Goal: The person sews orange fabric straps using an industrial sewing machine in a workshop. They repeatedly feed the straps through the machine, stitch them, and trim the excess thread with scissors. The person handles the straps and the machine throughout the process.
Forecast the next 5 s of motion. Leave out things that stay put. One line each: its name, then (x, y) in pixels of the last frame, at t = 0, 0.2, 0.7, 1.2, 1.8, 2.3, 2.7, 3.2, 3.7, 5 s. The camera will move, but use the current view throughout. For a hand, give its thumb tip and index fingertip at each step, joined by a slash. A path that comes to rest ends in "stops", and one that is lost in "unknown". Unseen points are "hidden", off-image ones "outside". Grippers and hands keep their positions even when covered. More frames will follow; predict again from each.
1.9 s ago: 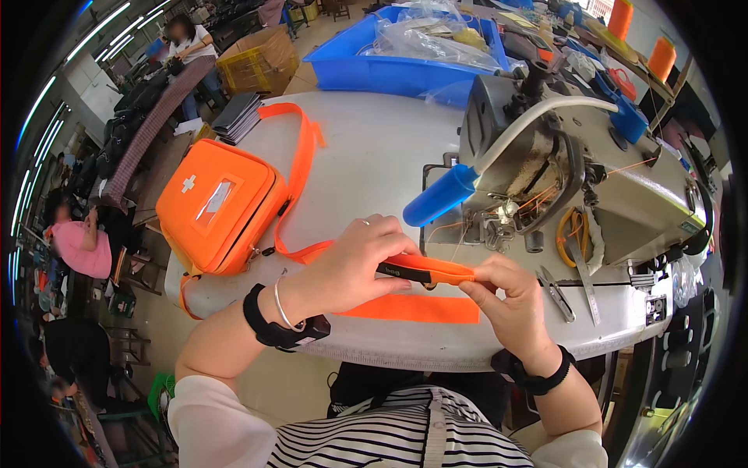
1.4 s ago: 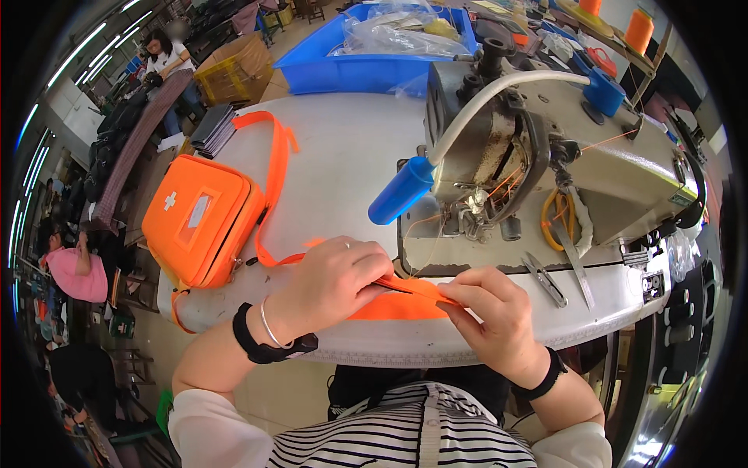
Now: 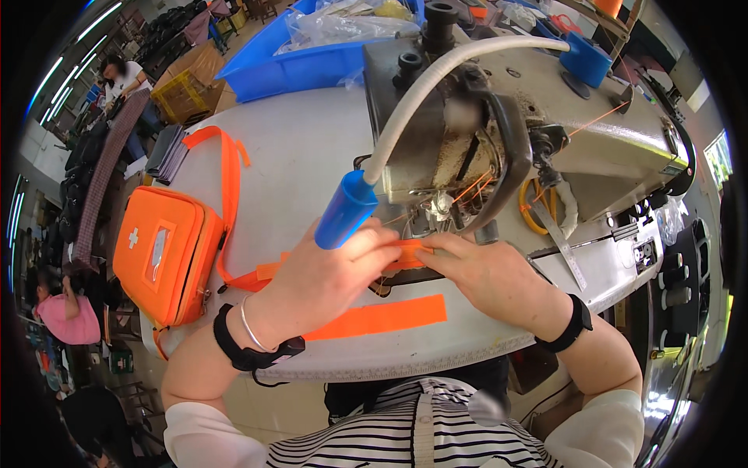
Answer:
orange strap with black label: (392, 255) (398, 256) (367, 259) (361, 257) (360, 257) (349, 257) stops
plain orange strap piece: (372, 319) (372, 319) (372, 319) (372, 319) (370, 317) (378, 295) (373, 276) (389, 309) (378, 280) (361, 276)
left hand: (373, 276)/(397, 245) (382, 273)/(405, 241) (359, 251)/(365, 226) (367, 288)/(393, 267) (366, 290)/(387, 269) (346, 311)/(349, 291) (317, 286)/(321, 273) (304, 309)/(301, 315) (298, 279)/(306, 270) (278, 281)/(277, 263)
right hand: (461, 274)/(429, 255) (463, 276)/(430, 254) (462, 274)/(429, 253) (460, 274)/(428, 255) (442, 319)/(445, 303) (446, 284)/(448, 269) (456, 270)/(454, 259) (490, 320)/(486, 309) (467, 273)/(463, 275) (453, 275)/(454, 273)

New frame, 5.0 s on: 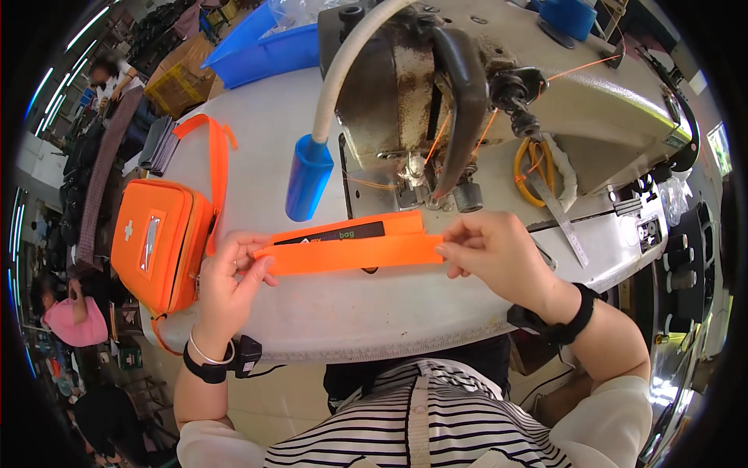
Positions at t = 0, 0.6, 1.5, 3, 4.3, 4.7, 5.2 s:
orange strap with black label: (339, 233) (334, 239) (338, 236) (328, 226) (329, 215) stops
plain orange strap piece: (351, 254) (341, 235) (350, 232) (336, 223) (337, 214) stops
left hand: (266, 262)/(264, 244) (360, 271)/(391, 238) (368, 256)/(400, 229) (372, 233)/(400, 214) (373, 222)/(399, 204) (391, 209)/(405, 180) (396, 207)/(398, 187)
right hand: (444, 250)/(446, 248) (419, 220)/(427, 219) (464, 249)/(435, 227) (461, 233)/(435, 221) (455, 220)/(421, 194) (458, 220)/(429, 195) (607, 228)/(629, 198)

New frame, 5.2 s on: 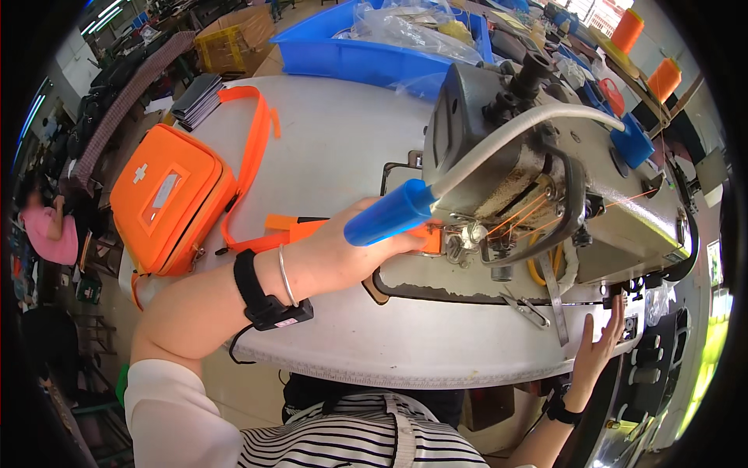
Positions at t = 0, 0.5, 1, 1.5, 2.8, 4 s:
left hand: (419, 249)/(423, 231) (406, 252)/(414, 236) (401, 259)/(413, 246) (397, 256)/(413, 246) (407, 246)/(408, 231) (408, 235)/(384, 232)

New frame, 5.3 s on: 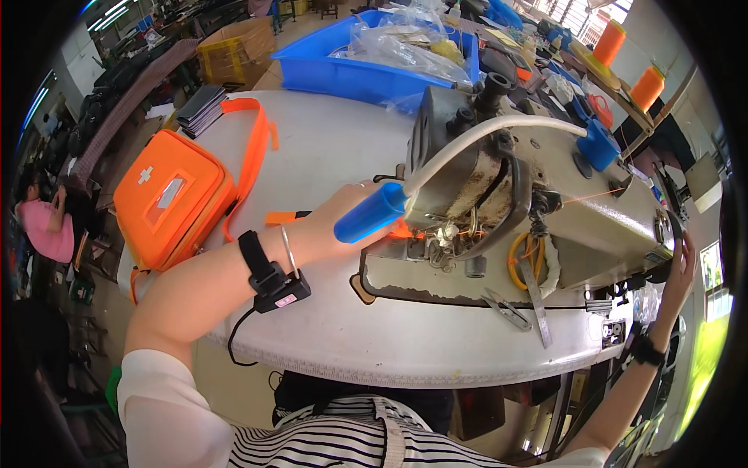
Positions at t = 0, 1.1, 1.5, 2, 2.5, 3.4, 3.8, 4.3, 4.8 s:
orange strap with black label: (341, 223) (235, 221) (250, 270) (256, 290) (254, 304) (293, 289) (306, 300) (305, 263) (279, 276)
plain orange strap piece: (351, 227) (246, 215) (266, 260) (272, 293) (267, 308) (306, 285) (315, 297) (313, 275) (304, 274)
long orange webbing strap: (248, 177) (238, 138) (243, 178) (230, 210) (228, 215) (227, 222) stops
metal thread snips: (507, 311) (507, 311) (502, 311) (337, 338) (320, 316) (402, 324) (361, 332) (440, 315) (500, 284)
left hand: (392, 227)/(398, 218) (263, 160)/(265, 162) (273, 236)/(276, 225) (280, 276)/(286, 271) (278, 284)/(284, 277) (325, 284)/(333, 288) (328, 312)/(335, 311) (304, 319)/(311, 319) (272, 331)/(273, 308)
right hand: (681, 244)/(685, 231) (665, 276)/(670, 267) (509, 328)/(513, 308) (346, 323)/(320, 335) (329, 294)/(305, 319) (406, 310)/(371, 309) (371, 305)/(336, 336) (430, 316)/(436, 309) (473, 340)/(485, 315)

